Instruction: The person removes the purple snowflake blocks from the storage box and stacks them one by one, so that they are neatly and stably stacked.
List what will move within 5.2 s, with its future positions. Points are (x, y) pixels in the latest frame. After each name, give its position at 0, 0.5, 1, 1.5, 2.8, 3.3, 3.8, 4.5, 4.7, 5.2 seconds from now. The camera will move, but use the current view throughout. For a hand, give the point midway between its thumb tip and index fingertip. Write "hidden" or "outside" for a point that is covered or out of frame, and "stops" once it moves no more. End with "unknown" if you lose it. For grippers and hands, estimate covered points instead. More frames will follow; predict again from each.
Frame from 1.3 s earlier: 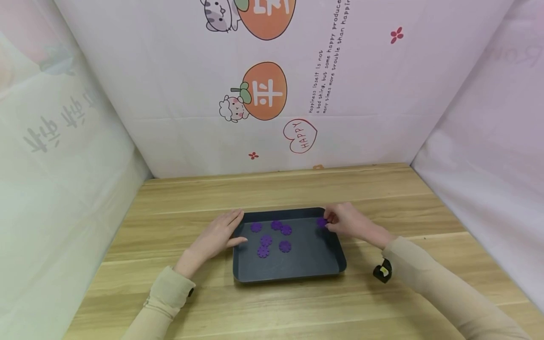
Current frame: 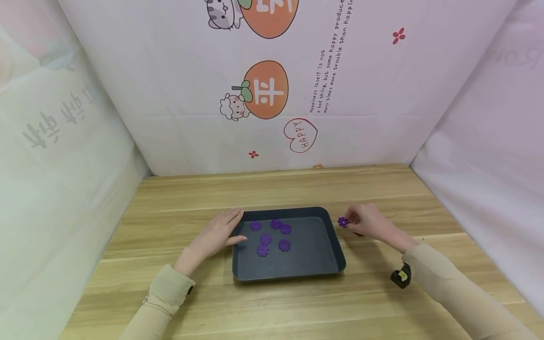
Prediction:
purple snowflake block: (343, 222) (351, 224) (357, 226) (359, 228) stops
right hand: (353, 224) (361, 226) (366, 228) (368, 230) (368, 231) (369, 231) (369, 231) (358, 222) (353, 221) (337, 221)

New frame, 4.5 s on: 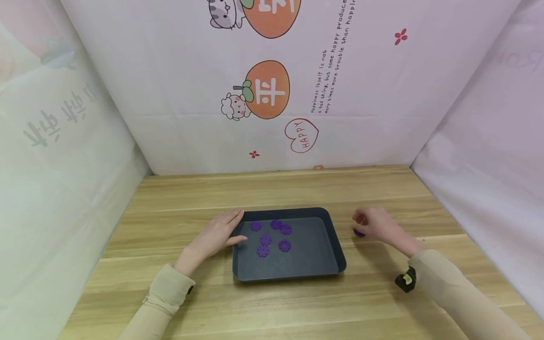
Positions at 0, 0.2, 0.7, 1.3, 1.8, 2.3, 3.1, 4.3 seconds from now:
right hand: (359, 223) (354, 222) (338, 222) (322, 226) (310, 233) (300, 241) (295, 244) (293, 245)

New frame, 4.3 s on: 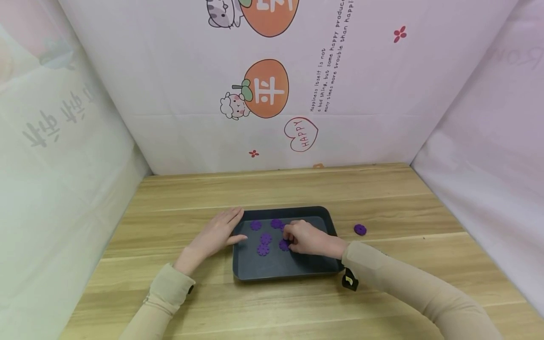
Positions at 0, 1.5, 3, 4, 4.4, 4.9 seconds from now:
purple snowflake block: (285, 245) (295, 242) (332, 225) (354, 224) (359, 226) (359, 228)
right hand: (293, 244) (304, 241) (342, 226) (362, 226) (367, 228) (369, 229)

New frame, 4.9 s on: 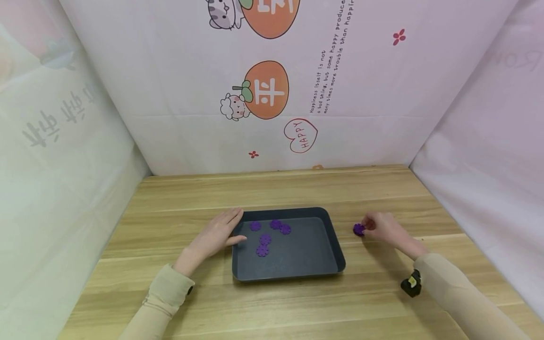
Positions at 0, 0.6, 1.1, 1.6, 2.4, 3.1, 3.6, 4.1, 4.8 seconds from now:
right hand: (368, 230) (368, 231) (369, 231) (369, 229) (353, 219) (327, 217) (314, 220) (304, 222) (297, 226)

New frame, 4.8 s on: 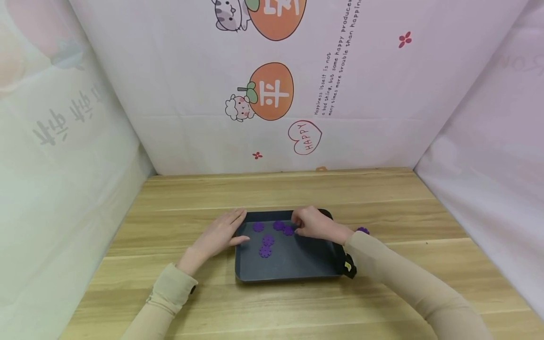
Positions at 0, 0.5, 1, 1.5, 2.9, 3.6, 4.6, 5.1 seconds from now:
purple snowflake block: (288, 230) (288, 230) (288, 230) (288, 230) (287, 229) (287, 229) (295, 227) (304, 223)
right hand: (300, 228) (296, 229) (295, 230) (295, 230) (295, 230) (295, 230) (301, 228) (312, 226)

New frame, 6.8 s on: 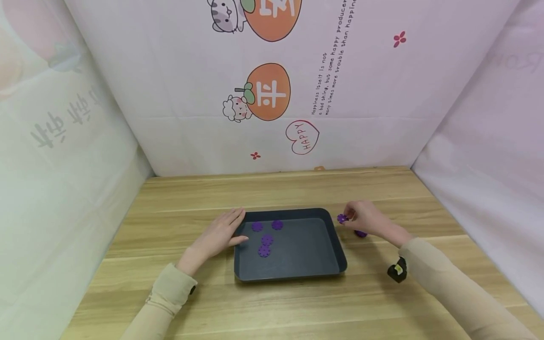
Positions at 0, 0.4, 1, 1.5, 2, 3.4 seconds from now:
purple snowflake block: (343, 218) (353, 223) (360, 228) (360, 229) stops
right hand: (350, 221) (361, 225) (368, 230) (368, 232) (367, 232) (333, 218)

